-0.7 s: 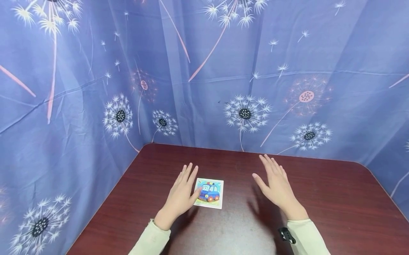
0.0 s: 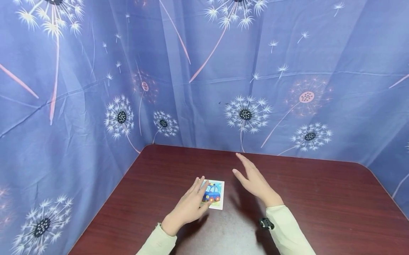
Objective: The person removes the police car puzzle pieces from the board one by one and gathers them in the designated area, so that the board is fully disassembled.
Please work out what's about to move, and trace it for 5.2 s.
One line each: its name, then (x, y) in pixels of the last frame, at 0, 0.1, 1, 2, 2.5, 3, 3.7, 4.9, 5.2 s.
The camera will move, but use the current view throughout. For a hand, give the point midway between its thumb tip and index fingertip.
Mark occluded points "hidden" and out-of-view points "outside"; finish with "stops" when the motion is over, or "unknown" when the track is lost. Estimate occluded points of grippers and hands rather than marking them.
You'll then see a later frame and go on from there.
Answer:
light blue corner puzzle piece: (203, 184) (203, 184) (203, 184) (202, 184) (202, 184) (203, 185) (203, 184) (208, 178) (218, 174)
left hand: (211, 192) (212, 193) (217, 206) stops
right hand: (237, 162) (234, 161) (212, 176) (207, 182) (207, 183) (207, 184) (206, 182) (212, 175) (222, 172)

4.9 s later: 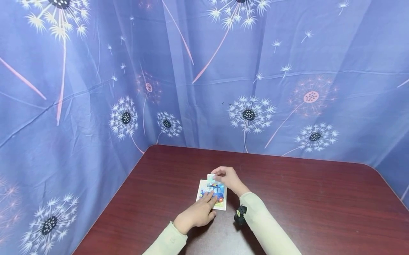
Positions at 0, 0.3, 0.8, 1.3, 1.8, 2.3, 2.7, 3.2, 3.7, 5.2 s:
light blue corner puzzle piece: (212, 178) (221, 175) (237, 176) (242, 181) stops
right hand: (215, 176) (225, 172) (242, 174) (247, 178) (246, 179) (247, 180) (247, 180) (241, 175) (221, 178) (213, 184)

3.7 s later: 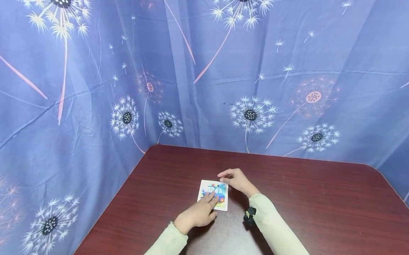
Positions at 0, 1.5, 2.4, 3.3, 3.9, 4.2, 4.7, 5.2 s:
edge puzzle piece with siren: (214, 186) (213, 185) (214, 184) (215, 185) (216, 182) (218, 179) (231, 176) (246, 176)
right hand: (222, 178) (214, 184) (216, 184) (217, 184) (219, 180) (221, 178) (234, 174) (250, 175)

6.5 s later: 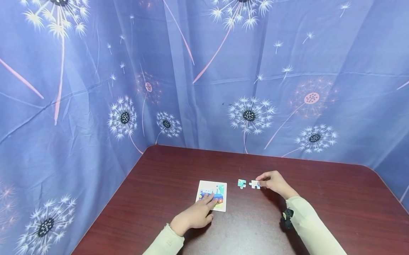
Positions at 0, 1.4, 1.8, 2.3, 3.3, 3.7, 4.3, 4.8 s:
right hand: (260, 183) (253, 176) (240, 173) (225, 179) (220, 191) (221, 191) (221, 187) (221, 186)

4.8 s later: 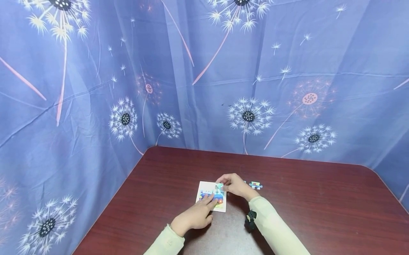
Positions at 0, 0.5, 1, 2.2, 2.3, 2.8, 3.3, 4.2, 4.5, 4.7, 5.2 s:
turquoise corner puzzle piece: (219, 187) (222, 185) (230, 179) (264, 179) (266, 180) (270, 186) stops
right hand: (221, 186) (224, 183) (232, 178) (267, 176) (269, 178) (273, 183) (273, 186) (274, 187) (274, 184) (269, 181) (246, 176)

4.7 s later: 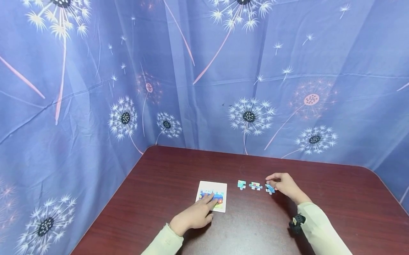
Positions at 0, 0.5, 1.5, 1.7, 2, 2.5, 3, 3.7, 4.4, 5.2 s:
left hand: (218, 207) (217, 208) (221, 215) (221, 216) (221, 215) (220, 215) stops
right hand: (269, 182) (246, 176) (209, 188) stops

